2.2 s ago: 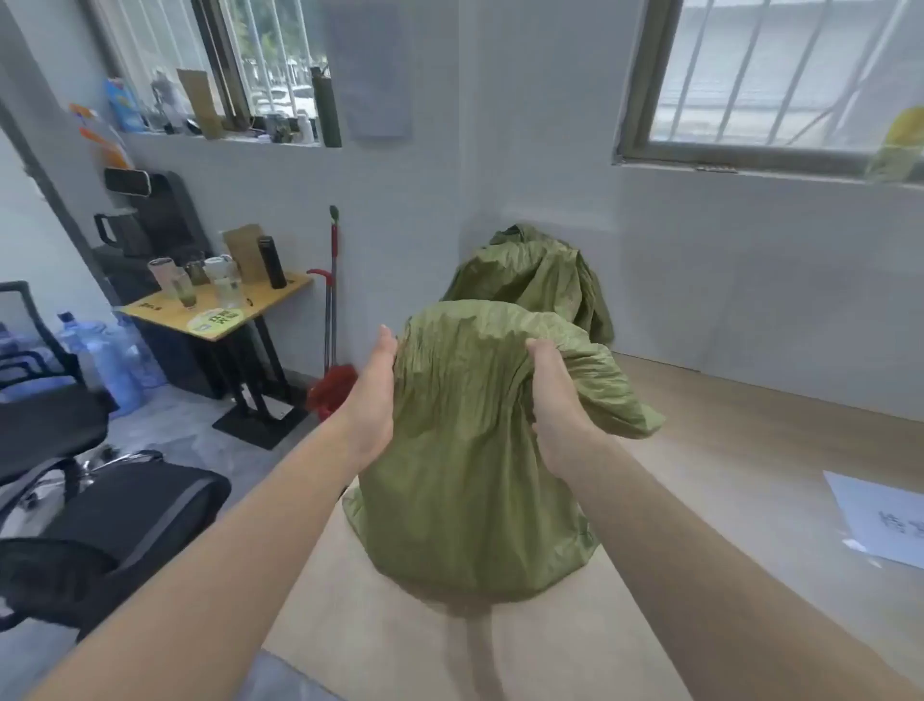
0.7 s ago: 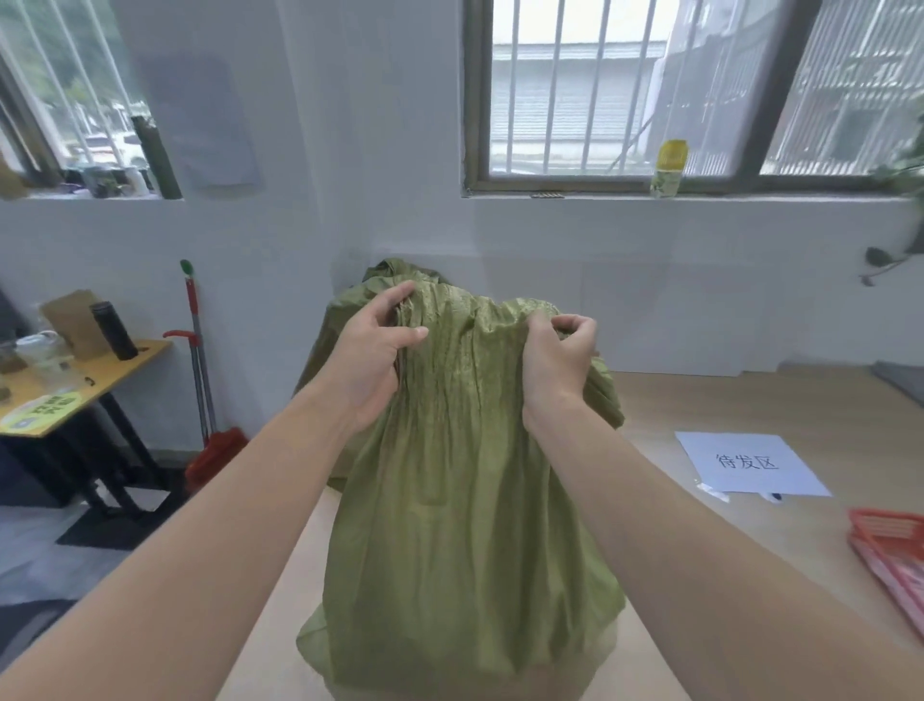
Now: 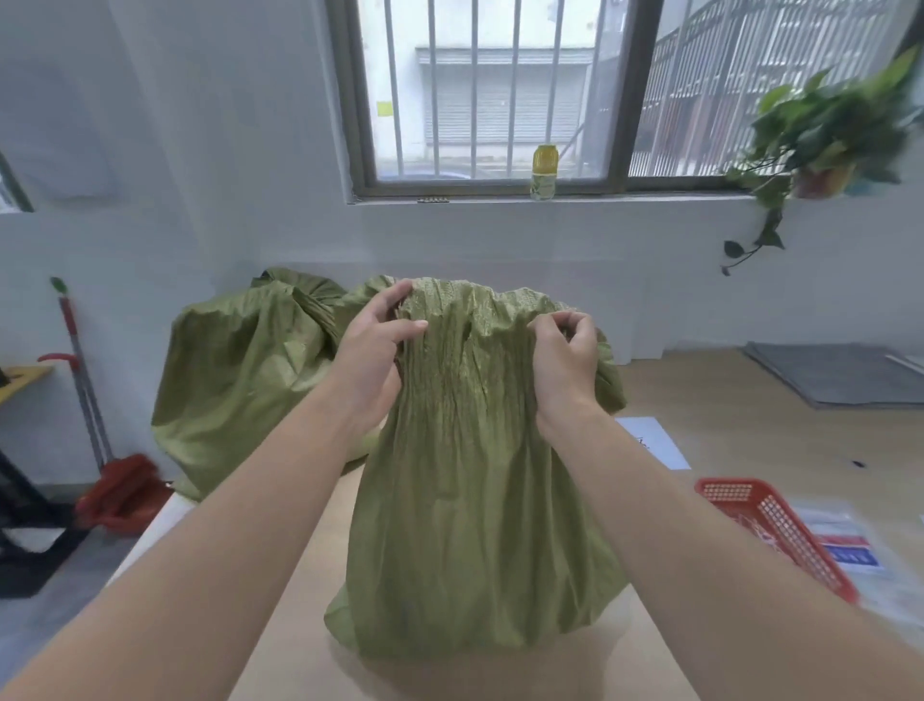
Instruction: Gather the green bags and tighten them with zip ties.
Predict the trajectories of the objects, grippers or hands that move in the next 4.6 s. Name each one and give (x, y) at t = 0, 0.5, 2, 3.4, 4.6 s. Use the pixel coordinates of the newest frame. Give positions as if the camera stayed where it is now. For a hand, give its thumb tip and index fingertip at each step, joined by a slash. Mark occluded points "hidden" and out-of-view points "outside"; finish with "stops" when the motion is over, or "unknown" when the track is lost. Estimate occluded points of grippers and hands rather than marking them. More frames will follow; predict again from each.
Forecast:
green woven bag: (469, 474) (612, 487) (695, 463) (707, 525) (713, 529)
left hand: (425, 332)/(418, 285) (562, 330)/(558, 289) (557, 393)/(542, 347) (568, 368)/(558, 387) (630, 403)/(611, 409)
right hand: (540, 324)/(546, 322) (682, 333)/(681, 330) (822, 331)/(812, 325) (806, 333)/(773, 351) (792, 396)/(769, 413)

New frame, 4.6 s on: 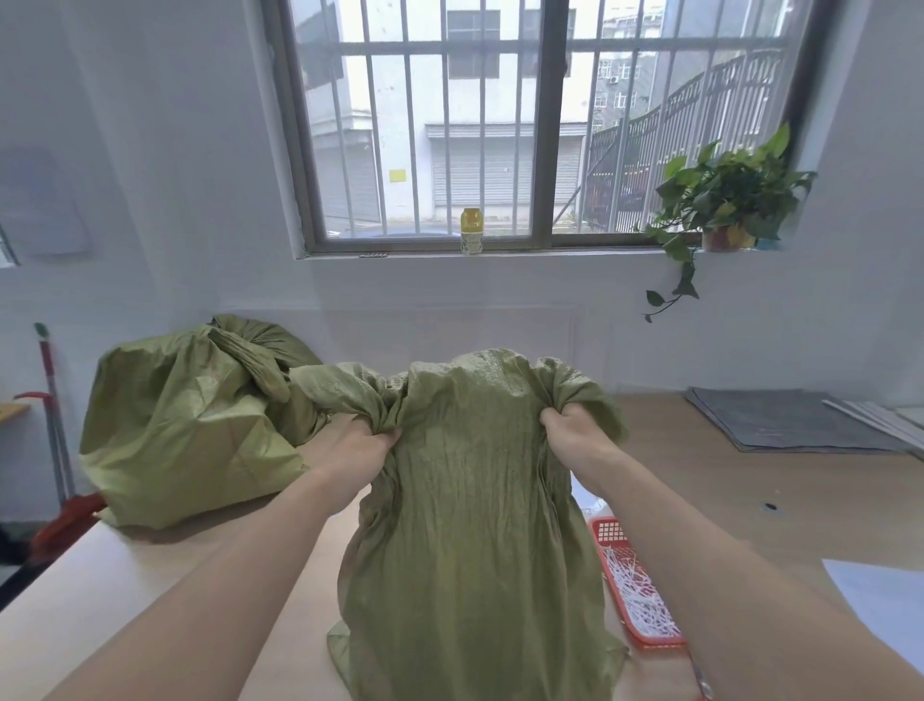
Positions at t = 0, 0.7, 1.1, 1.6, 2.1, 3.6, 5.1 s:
green woven bag: (471, 535) (470, 543) (473, 549) (473, 555) (472, 563) (479, 556) (464, 545)
left hand: (402, 420)/(400, 427) (438, 434)/(430, 440) (433, 438)/(427, 431) (423, 438)/(430, 421) (442, 429)/(444, 436) (476, 401)/(504, 415) (460, 489)/(475, 456)
right hand: (550, 416)/(539, 432) (511, 428)/(515, 426) (514, 431)/(514, 442) (514, 423)/(511, 435) (488, 434)/(488, 440) (473, 438)/(460, 435) (470, 398)/(463, 408)

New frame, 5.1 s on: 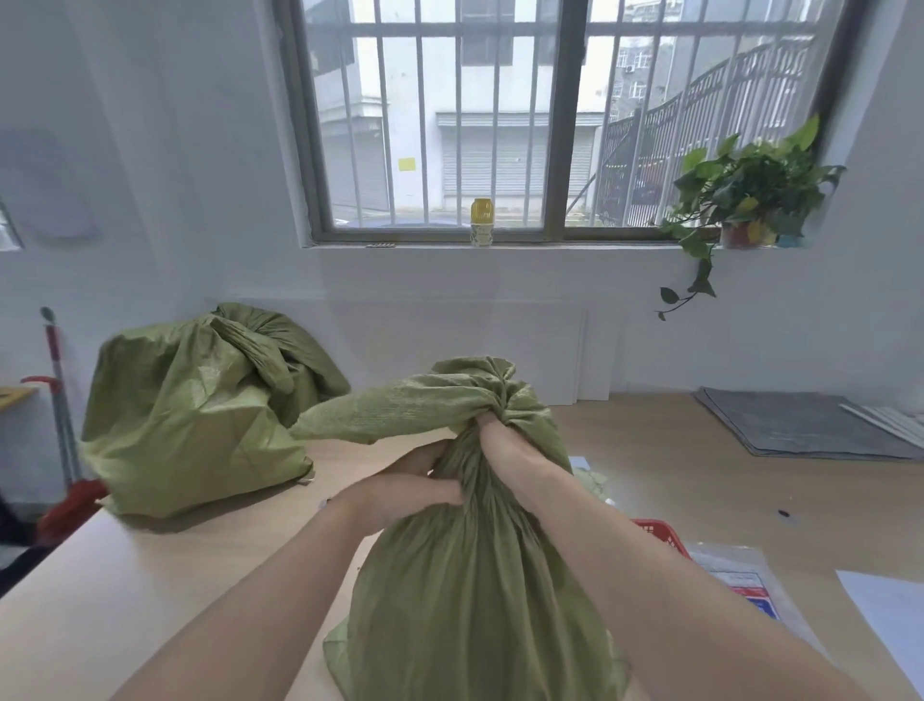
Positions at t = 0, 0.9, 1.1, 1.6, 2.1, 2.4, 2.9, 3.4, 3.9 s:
green woven bag: (469, 556) (493, 556) (488, 557) (512, 576) (521, 586) (517, 603) (545, 622) (576, 639) (576, 638)
left hand: (466, 497)/(482, 462) (508, 481)/(498, 472) (503, 517)/(498, 511) (497, 543)/(497, 530) (515, 529)/(513, 545) (510, 551)/(521, 549) (555, 576)/(553, 557) (601, 620)/(594, 605) (602, 627)/(597, 608)
right hand: (479, 401)/(470, 411) (472, 397)/(466, 409) (471, 405)/(462, 416) (528, 441)/(518, 453) (540, 459)/(543, 469) (594, 532)/(589, 541) (703, 629)/(698, 639) (768, 676)/(754, 690) outside/(769, 690)

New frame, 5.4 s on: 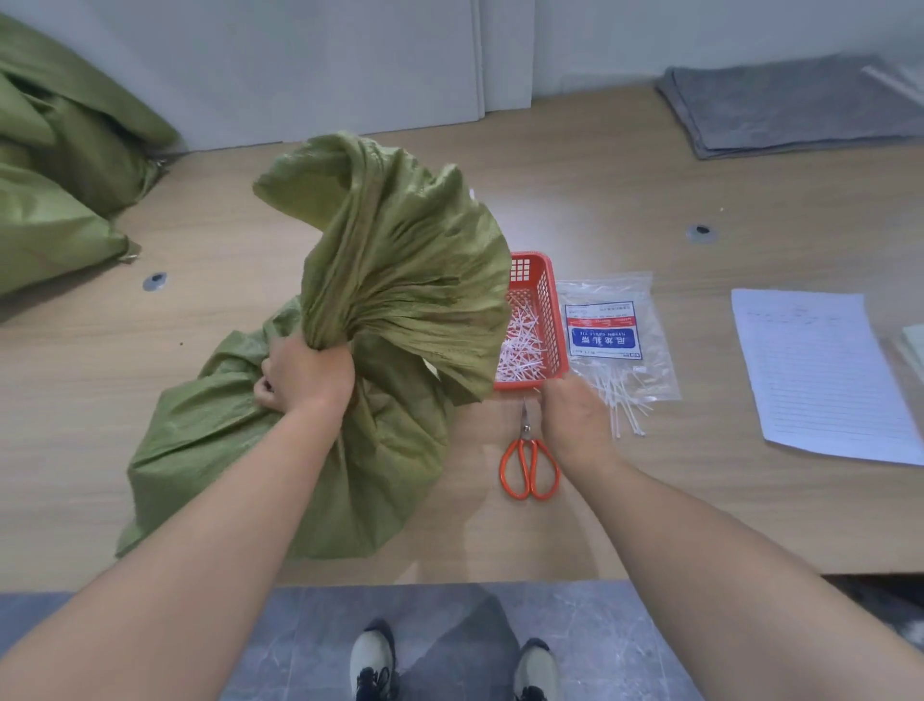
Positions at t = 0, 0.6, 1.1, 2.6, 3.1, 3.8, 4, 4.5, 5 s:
green woven bag: (325, 397) (248, 406) (180, 384) (199, 394) (195, 406) (166, 406) stops
white zip tie: hidden (318, 415) (159, 264) (120, 272) (120, 298) (148, 288) (151, 286) (144, 266) (149, 266)
left hand: (321, 345)/(333, 348) (211, 273)/(226, 290) (177, 276)/(183, 283) (174, 271)/(194, 276) (163, 279)/(159, 292) (159, 295)/(156, 277) (165, 294)/(159, 275) (159, 278)/(151, 254) (159, 280)/(153, 247)
right hand: (561, 400)/(553, 400) (266, 378)/(299, 390) (196, 288)/(193, 288) (189, 302)/(194, 304) (203, 296)/(155, 249) (184, 297)/(170, 289) (177, 298)/(165, 288) (160, 285)/(164, 274) (174, 278)/(163, 272)

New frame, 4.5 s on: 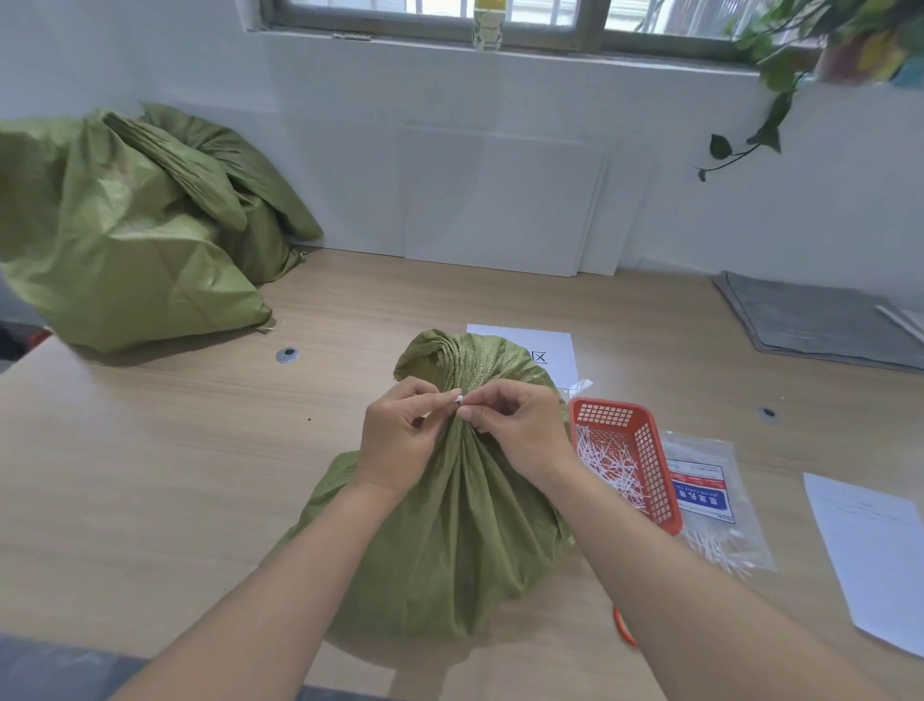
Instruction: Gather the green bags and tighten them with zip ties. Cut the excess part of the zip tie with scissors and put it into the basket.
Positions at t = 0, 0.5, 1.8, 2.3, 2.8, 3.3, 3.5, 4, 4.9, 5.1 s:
green woven bag: (440, 509) (438, 512) (442, 515) (435, 518) (429, 513) (432, 523) (435, 524) (430, 524) (439, 495) (439, 495)
white zip tie: (459, 399) (457, 398) (451, 412) stops
left hand: (451, 405)/(458, 388) (446, 405)/(460, 383) (442, 399)/(442, 408) (455, 409)/(443, 429) (439, 410)/(422, 434) (433, 407)/(426, 431) (445, 392)/(438, 413) (440, 373)/(473, 360) (681, 551)/(676, 495) (691, 558)/(692, 518)
right hand: (461, 413)/(468, 407) (465, 407)/(462, 403) (463, 413)/(466, 413) (465, 418)/(471, 424) (472, 417)/(482, 432) (461, 425)/(467, 425) (480, 419)/(477, 414) (542, 417)/(514, 413) (805, 555)/(726, 513) (801, 570)/(731, 542)

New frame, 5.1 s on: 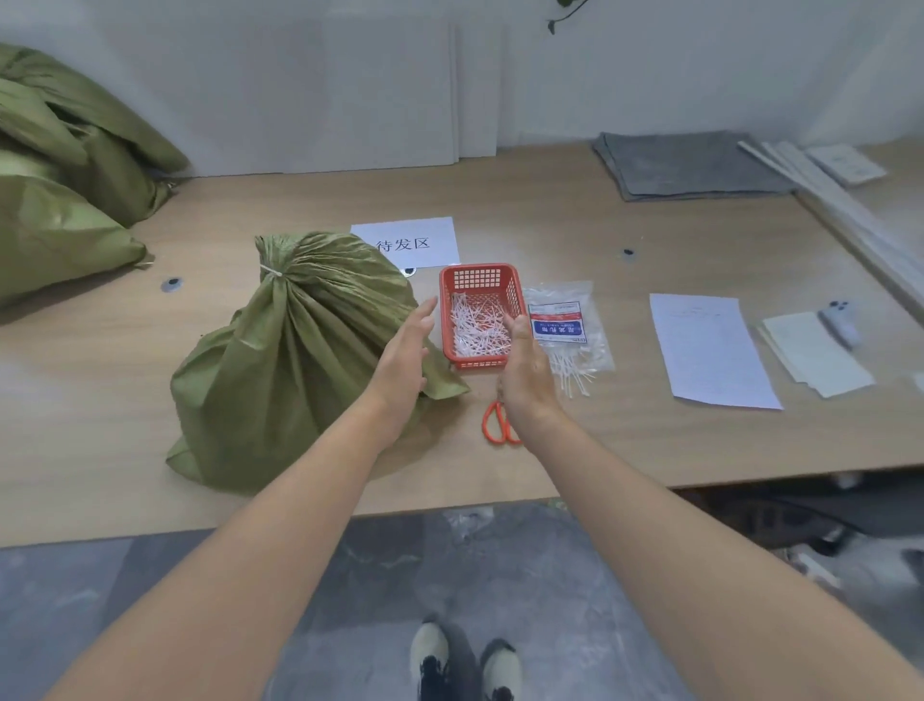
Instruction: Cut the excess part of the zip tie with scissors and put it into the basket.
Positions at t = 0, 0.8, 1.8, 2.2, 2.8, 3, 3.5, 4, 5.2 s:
orange-handled scissors: (498, 419) (498, 419) (500, 422) (494, 397) (471, 309) (455, 283) (393, 252) (358, 268) (327, 282)
left hand: (430, 316)/(442, 294) (481, 342)/(488, 330) (474, 359)/(478, 356) (477, 334)/(479, 333) (435, 262)/(432, 255) (400, 235)/(397, 228) (300, 220)/(312, 211) (250, 258)/(229, 256) (261, 230)/(256, 231)
right hand: (524, 313)/(497, 317) (534, 358)/(516, 370) (496, 427)/(504, 431) (487, 401)/(492, 404) (465, 310)/(465, 316) (445, 277)/(448, 287) (378, 245)/(385, 256) (341, 264)/(355, 271) (324, 288)/(335, 281)

